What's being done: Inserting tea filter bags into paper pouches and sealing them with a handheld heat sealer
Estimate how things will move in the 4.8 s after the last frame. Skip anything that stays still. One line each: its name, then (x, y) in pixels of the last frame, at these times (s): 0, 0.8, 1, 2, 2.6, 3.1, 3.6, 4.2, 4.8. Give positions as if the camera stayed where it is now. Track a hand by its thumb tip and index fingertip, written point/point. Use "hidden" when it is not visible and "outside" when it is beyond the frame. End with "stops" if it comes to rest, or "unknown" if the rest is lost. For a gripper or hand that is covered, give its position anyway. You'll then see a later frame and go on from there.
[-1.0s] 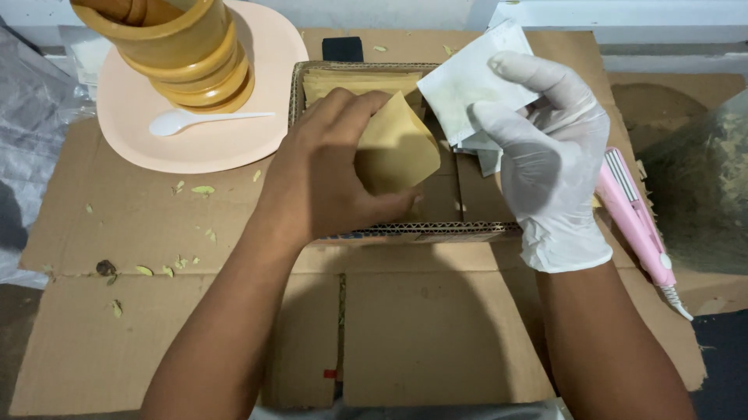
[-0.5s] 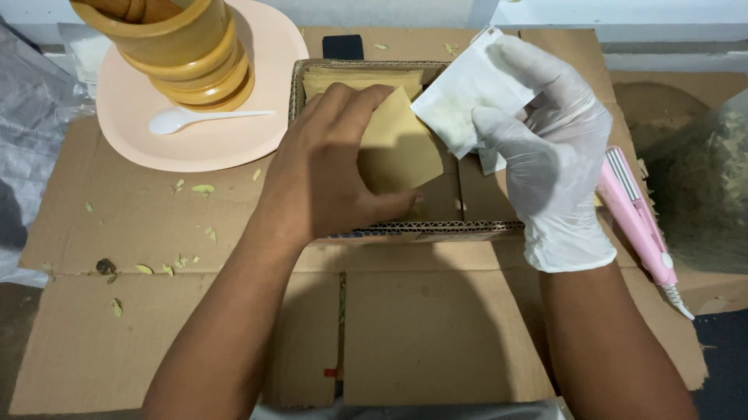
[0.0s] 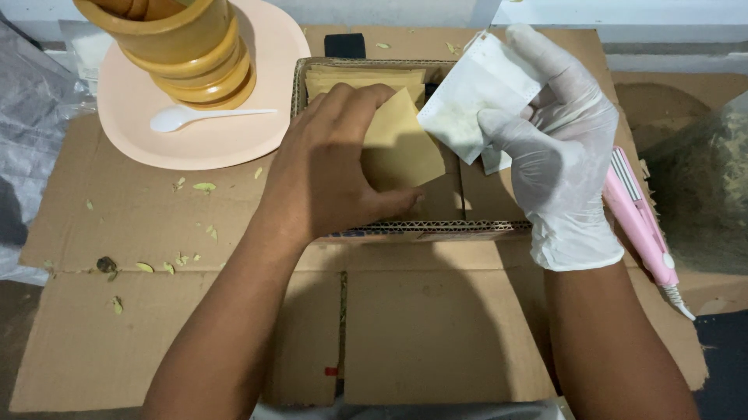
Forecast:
white tea filter bag: (477, 94) (466, 93) (463, 89) (459, 115) (454, 116) (450, 126) (438, 133) (433, 133) hidden
right hand: (483, 119)/(511, 34) (450, 129)/(536, 20) (445, 125)/(541, 17) (437, 134)/(515, 21) (423, 137)/(504, 14) (418, 154)/(490, 36) (415, 166)/(460, 52) (411, 153)/(487, 37) (412, 152)/(473, 47)

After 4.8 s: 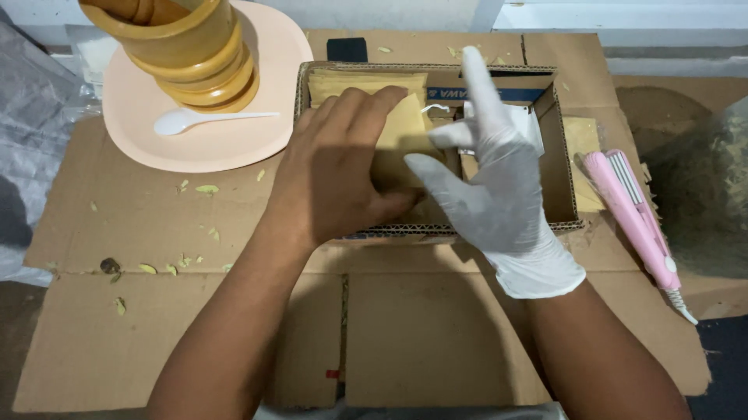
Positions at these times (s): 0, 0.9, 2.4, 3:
left hand: (412, 190)/(403, 91) (412, 195)/(398, 92) (420, 185)/(384, 77) (407, 184)/(389, 85)
right hand: (414, 156)/(474, 52) (469, 121)/(515, 41) (431, 142)/(471, 62) (401, 172)/(440, 70)

